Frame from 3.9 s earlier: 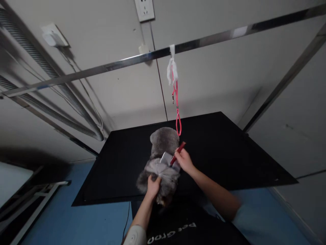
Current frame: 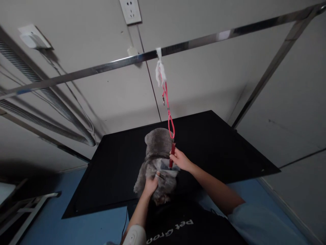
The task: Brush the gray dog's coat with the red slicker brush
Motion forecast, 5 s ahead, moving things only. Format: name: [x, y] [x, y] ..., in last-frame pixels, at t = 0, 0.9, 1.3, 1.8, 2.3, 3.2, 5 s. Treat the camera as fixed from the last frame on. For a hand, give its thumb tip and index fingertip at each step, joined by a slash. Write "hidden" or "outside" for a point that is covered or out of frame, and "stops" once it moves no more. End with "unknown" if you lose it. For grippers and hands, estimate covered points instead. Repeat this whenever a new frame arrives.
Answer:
red slicker brush: [171, 161] [190, 171] [183, 176] [192, 162] [170, 161] [191, 173] [189, 172]
left hand: [160, 172]/[159, 169] [157, 176]/[155, 184] [155, 177]/[153, 186] [151, 181]/[149, 189] [150, 182]/[149, 191] [175, 177]/[175, 178] unknown
right hand: [173, 150]/[175, 149] [194, 170]/[193, 171] [192, 169]/[191, 171] [184, 162]/[186, 164] [172, 153]/[173, 153] [198, 167]/[198, 168] [197, 164]/[197, 163]

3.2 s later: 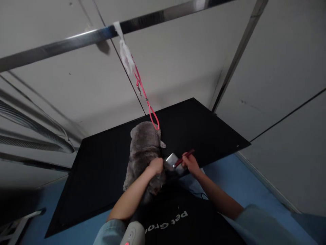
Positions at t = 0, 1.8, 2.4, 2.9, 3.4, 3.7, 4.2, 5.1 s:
red slicker brush: [178, 161] [175, 161] [154, 162] [153, 144] [152, 138] [150, 134] [138, 154] [144, 150]
gray dog: [145, 154] hidden [145, 158] [139, 163] [141, 159] [141, 160] [138, 164] [139, 162]
right hand: [184, 155]/[184, 155] [182, 152]/[182, 151] [156, 149]/[158, 149] [153, 144]/[154, 144] [152, 138]/[153, 140] [148, 138]/[149, 137] [137, 148]/[138, 146] [147, 151]/[146, 151]

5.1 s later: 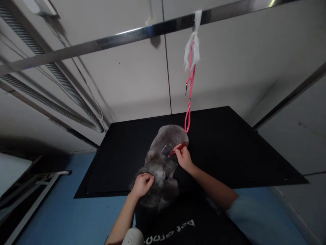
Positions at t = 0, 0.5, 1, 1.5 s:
red slicker brush: [172, 151] [169, 165] [166, 170] [169, 152]
left hand: [153, 176]/[152, 183] [152, 175]/[149, 182] [154, 177]/[153, 182] [158, 185]/[160, 183]

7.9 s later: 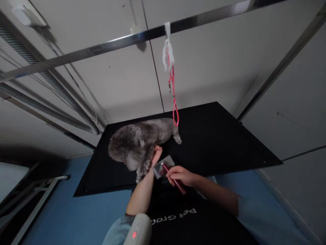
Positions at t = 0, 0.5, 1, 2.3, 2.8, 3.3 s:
red slicker brush: [168, 172] [168, 152] [152, 153] [179, 148] [187, 158] [191, 156]
gray dog: [144, 138] [146, 137] [137, 144] hidden hidden [149, 137]
left hand: [150, 146]/[152, 147] [142, 154]/[145, 149] [125, 167]/[126, 162] unknown
right hand: [172, 187]/[167, 187] [167, 155]/[163, 157] [162, 160]/[156, 163] [179, 161]/[176, 160] [182, 160]/[180, 161] [188, 167]/[185, 168]

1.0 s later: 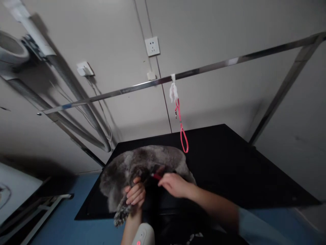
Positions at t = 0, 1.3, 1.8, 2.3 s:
red slicker brush: [158, 176] [186, 172] [195, 184] [199, 183]
gray dog: [144, 165] hidden hidden [156, 157]
right hand: [167, 185]/[162, 187] [186, 188]/[182, 186] [190, 187]/[188, 188] [196, 195]/[193, 197]

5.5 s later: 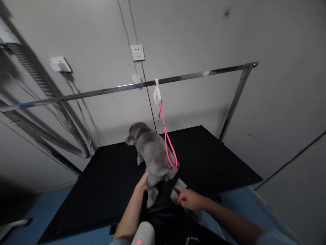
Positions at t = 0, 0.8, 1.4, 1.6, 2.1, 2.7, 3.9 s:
red slicker brush: [178, 191] [173, 198] [170, 196] [173, 195] [169, 174] [168, 181] [158, 217]
gray dog: [152, 151] [149, 154] [152, 157] [151, 151] [151, 151] [153, 150] [149, 160]
left hand: [152, 169]/[154, 168] [153, 168]/[157, 168] [152, 166]/[153, 168] [146, 168]/[144, 163] [152, 169]/[156, 162] [166, 154]/[166, 162] [125, 176]/[136, 183]
right hand: [180, 196]/[174, 200] [175, 202]/[169, 204] [174, 202]/[167, 202] [174, 204]/[169, 206] [170, 192]/[166, 192] [166, 198]/[161, 197] [150, 216]/[152, 211]

